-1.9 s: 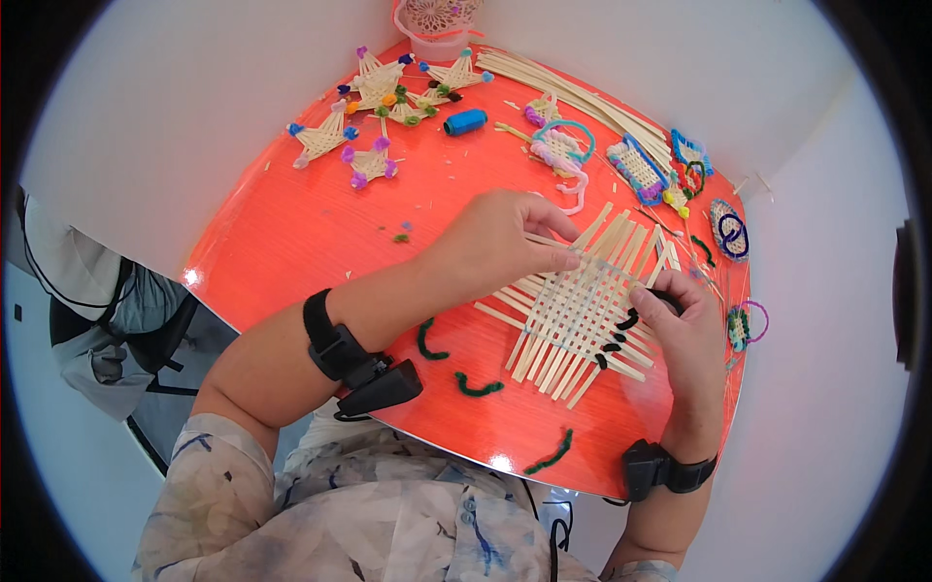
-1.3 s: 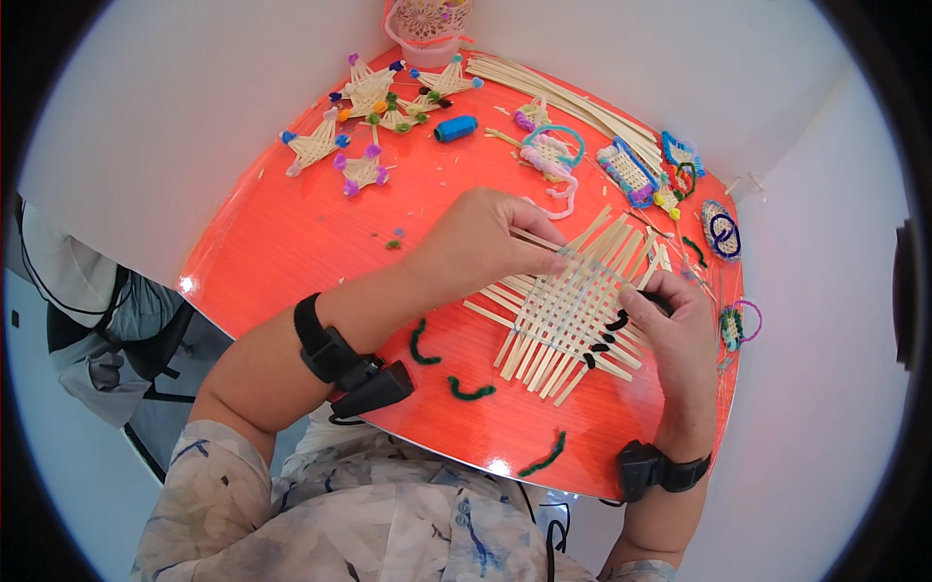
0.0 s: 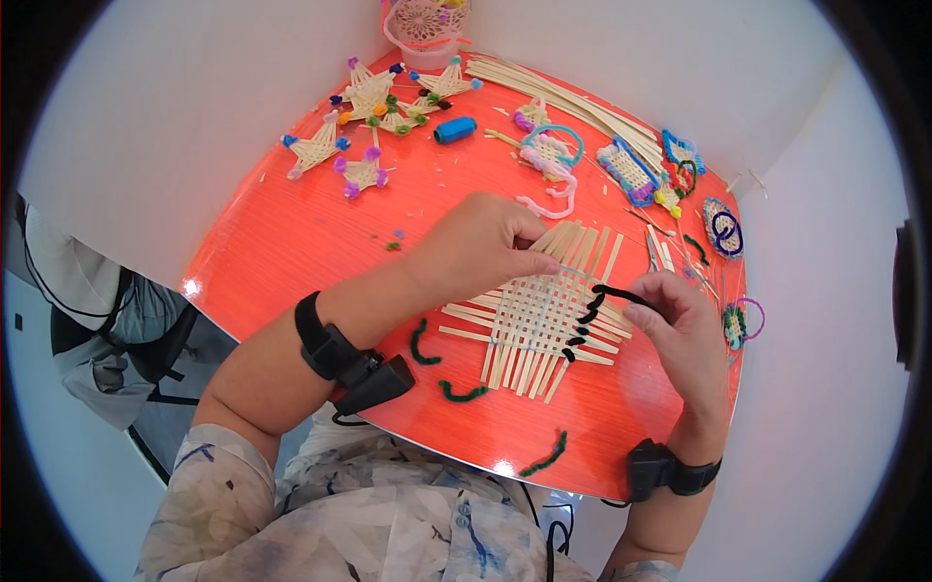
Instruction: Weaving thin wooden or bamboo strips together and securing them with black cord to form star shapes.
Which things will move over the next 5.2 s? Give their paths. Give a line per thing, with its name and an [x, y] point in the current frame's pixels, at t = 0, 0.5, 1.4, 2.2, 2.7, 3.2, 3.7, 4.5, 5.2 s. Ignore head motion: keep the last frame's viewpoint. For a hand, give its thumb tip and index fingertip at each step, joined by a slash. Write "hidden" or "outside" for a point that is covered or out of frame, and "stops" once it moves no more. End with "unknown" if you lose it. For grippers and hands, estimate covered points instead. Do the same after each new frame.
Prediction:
woven bamboo strip lattice: [539, 314] [539, 321] [540, 337] [536, 352] [545, 343] [539, 334] [539, 352] [542, 345] [539, 354]
black pipe cleaner: [596, 303] [601, 309] [604, 323] [596, 365] [601, 353] [597, 329] [597, 340] stops
short dark green pipe cleaner: [462, 397] [450, 400] [447, 401] [435, 399] stops
left hand: [555, 272]/[543, 262] [553, 280]/[538, 272] [561, 303]/[533, 287] [562, 324]/[540, 304] [563, 311]/[544, 297] [559, 299]/[540, 287] [557, 311]/[537, 295] [564, 307]/[542, 289] [563, 322]/[538, 300]
right hand: [629, 307]/[636, 305] [638, 296]/[654, 286] [643, 276]/[654, 258] [602, 322]/[587, 324] [610, 312]/[607, 309] [647, 273]/[638, 274] [630, 278]/[638, 275] [656, 267]/[655, 263] [640, 274]/[619, 261]

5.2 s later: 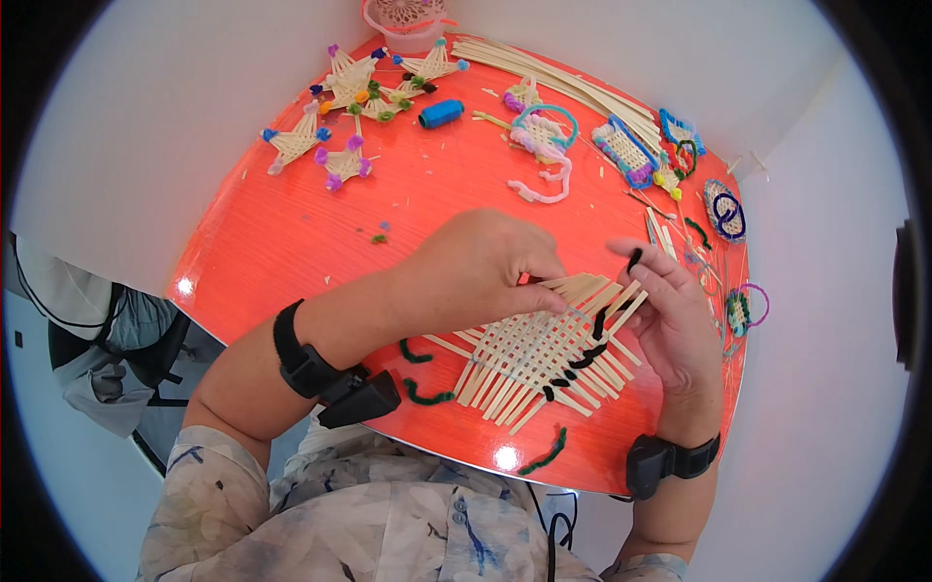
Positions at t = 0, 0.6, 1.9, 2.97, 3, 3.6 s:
woven bamboo strip lattice: [534, 349] [527, 354] [512, 370] [519, 351] [521, 345] [522, 343]
black pipe cleaner: [599, 330] [592, 346] [579, 377] [583, 345] [585, 340] [581, 336]
left hand: [559, 316]/[532, 293] [556, 319]/[530, 295] [551, 341]/[545, 318] [548, 317]/[537, 298] [548, 314]/[536, 295] [548, 306]/[530, 285]
right hand: [640, 262]/[618, 248] [613, 288]/[612, 289] [594, 345]/[598, 341] [593, 296]/[580, 292] [594, 292]/[581, 287] [594, 293]/[582, 284]

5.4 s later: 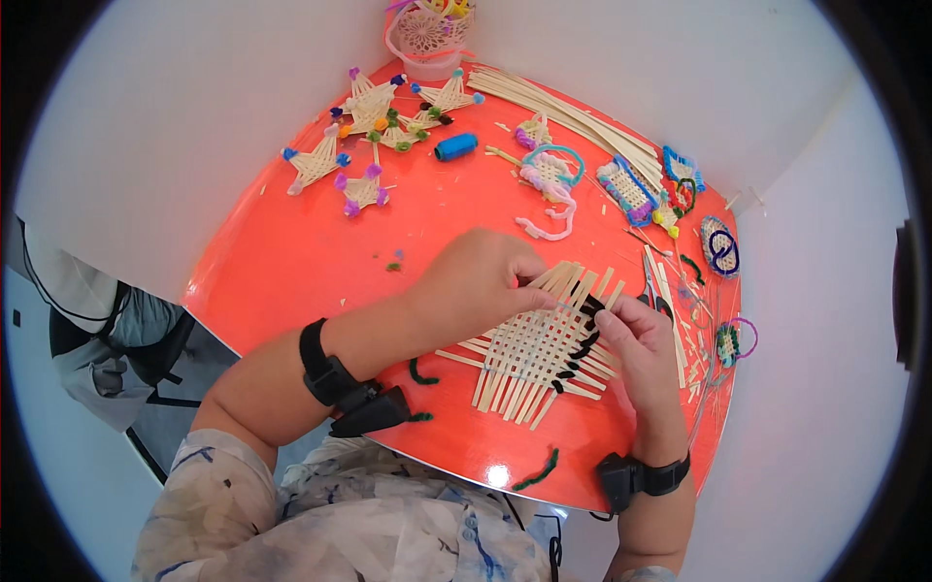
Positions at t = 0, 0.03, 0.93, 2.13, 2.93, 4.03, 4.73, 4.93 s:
woven bamboo strip lattice: [536, 345] [536, 344] [533, 341] [526, 327] [525, 339] [525, 345] [526, 353] [526, 360]
black pipe cleaner: [590, 333] [590, 333] [583, 333] [568, 317] [575, 332] [579, 335] [582, 341] [585, 345]
left hand: [546, 308]/[535, 294] [545, 308]/[534, 295] [545, 302]/[530, 290] [545, 287]/[525, 275] [539, 299]/[522, 288] [539, 302]/[520, 289] [544, 314]/[529, 298] [545, 322]/[531, 302]
right hand: [600, 314]/[595, 325] [601, 314]/[595, 327] [603, 320]/[601, 304] [569, 359]/[574, 349] [597, 313]/[606, 304] [586, 336]/[597, 323] [595, 315]/[587, 303] [596, 317]/[588, 318]

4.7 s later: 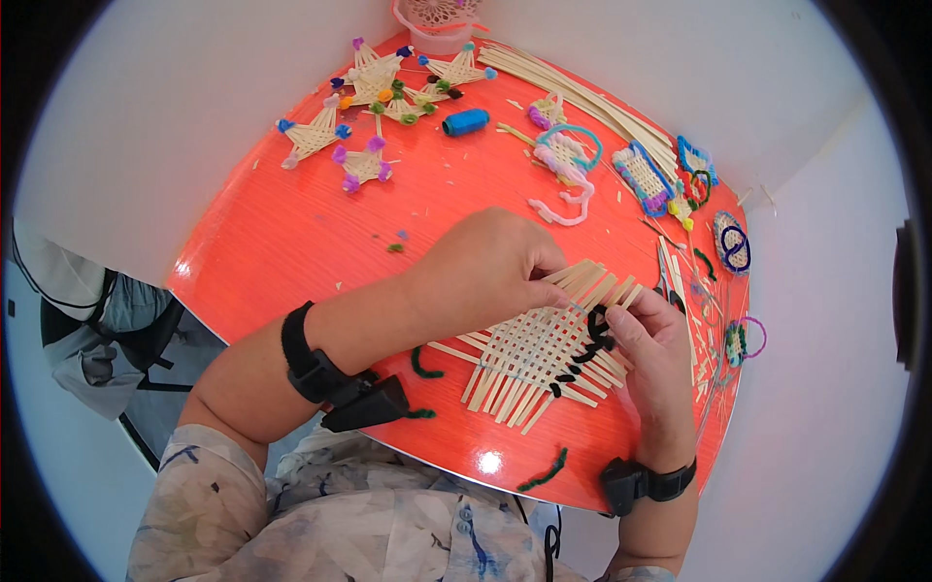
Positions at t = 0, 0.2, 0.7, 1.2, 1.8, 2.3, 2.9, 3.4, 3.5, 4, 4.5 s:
black pipe cleaner: [597, 335] [600, 340] [603, 347] [602, 341] [599, 331] [600, 335] [600, 337] [599, 333] [594, 328] [592, 312] [595, 314]
left hand: [559, 305]/[542, 287] [559, 313]/[545, 292] [564, 319]/[555, 301] [568, 319]/[553, 298] [562, 306]/[543, 286] [561, 315]/[552, 296] [566, 315]/[561, 298] [565, 313]/[557, 295] [557, 307]/[545, 287] [558, 299]/[534, 286] [558, 297]/[536, 282]
right hand: [612, 309]/[602, 295] [612, 310]/[603, 311] [617, 312]/[603, 326] [611, 309]/[597, 312] [616, 308]/[598, 297] [611, 312]/[608, 317] [611, 319]/[609, 317] [612, 314]/[608, 315] [599, 312]/[608, 305] stops

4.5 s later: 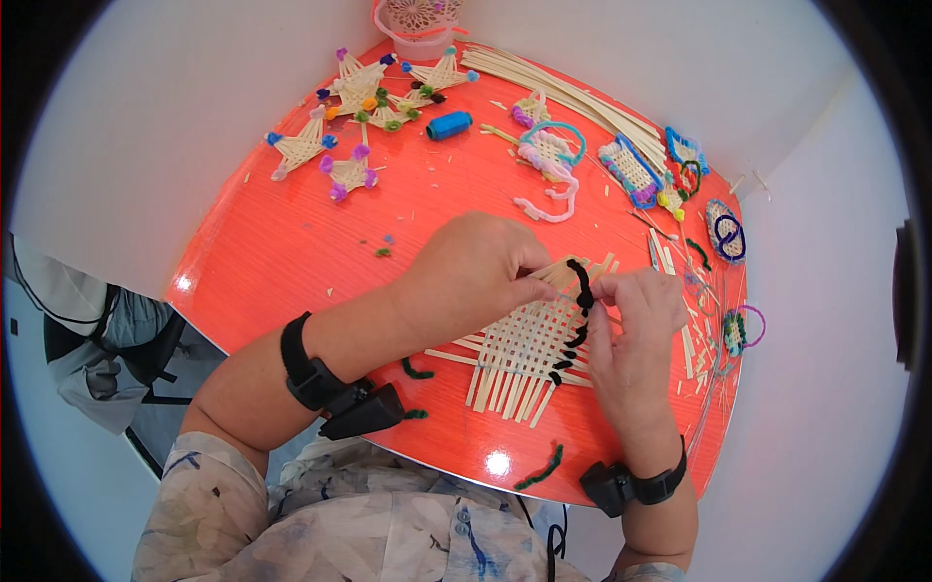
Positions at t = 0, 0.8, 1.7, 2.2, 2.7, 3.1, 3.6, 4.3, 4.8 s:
black pipe cleaner: [584, 308] [558, 340] [588, 314] [588, 324] [585, 335] [584, 333] [589, 327] [575, 310] [577, 312]
left hand: [545, 294]/[523, 279] [537, 293]/[520, 278] [551, 298]/[533, 288] [543, 289]/[535, 280] [534, 312]/[527, 298] [546, 314]/[533, 301] [550, 309]/[532, 294] [538, 300]/[523, 285] [533, 281]/[512, 271]
right hand: [598, 313]/[603, 296] [579, 339]/[571, 322] [603, 306]/[601, 299] [597, 312]/[604, 296] [597, 321]/[596, 309] [593, 322]/[582, 312] [598, 309]/[585, 309] [581, 319]/[587, 306] [607, 314]/[619, 290]

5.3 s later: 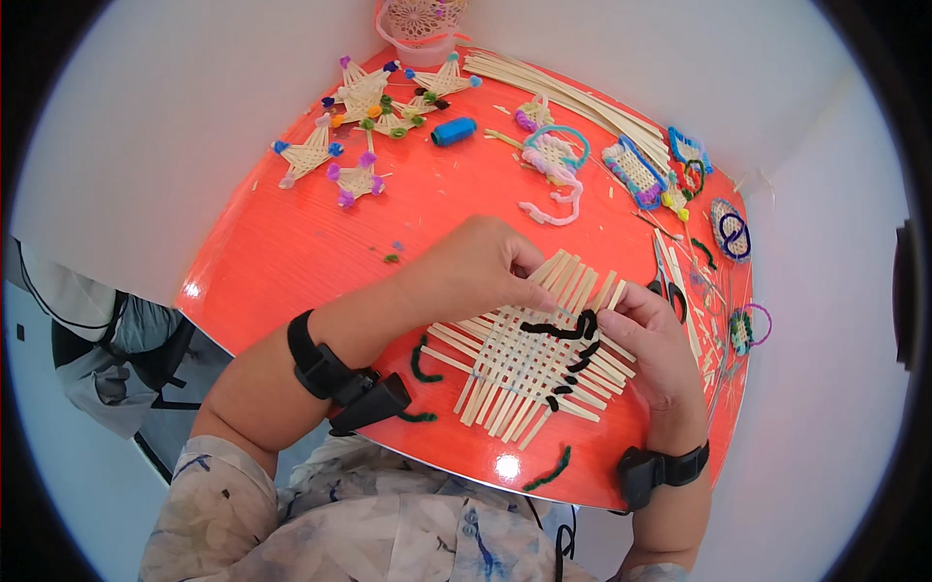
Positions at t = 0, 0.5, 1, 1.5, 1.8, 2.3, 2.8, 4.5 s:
woven bamboo strip lattice: [529, 354] [528, 357] [550, 288] [479, 244] [550, 288] [560, 293] [554, 322] [536, 358]
black pipe cleaner: [585, 335] [586, 339] [596, 246] [499, 222] [590, 249] [600, 266] [606, 307] [592, 341]
left hand: [549, 310]/[531, 300] [551, 316]/[536, 305] [540, 225]/[550, 215] [484, 193]/[518, 203] [538, 236]/[546, 218] [555, 259]/[525, 255] [554, 283]/[544, 270] [558, 319]/[542, 299]
right hand: [603, 313]/[591, 299] [593, 321]/[592, 325] [699, 273]/[617, 265] [566, 355]/[548, 305] [610, 301]/[603, 277] [597, 310]/[618, 287] [663, 293]/[666, 268] [604, 329]/[609, 309]

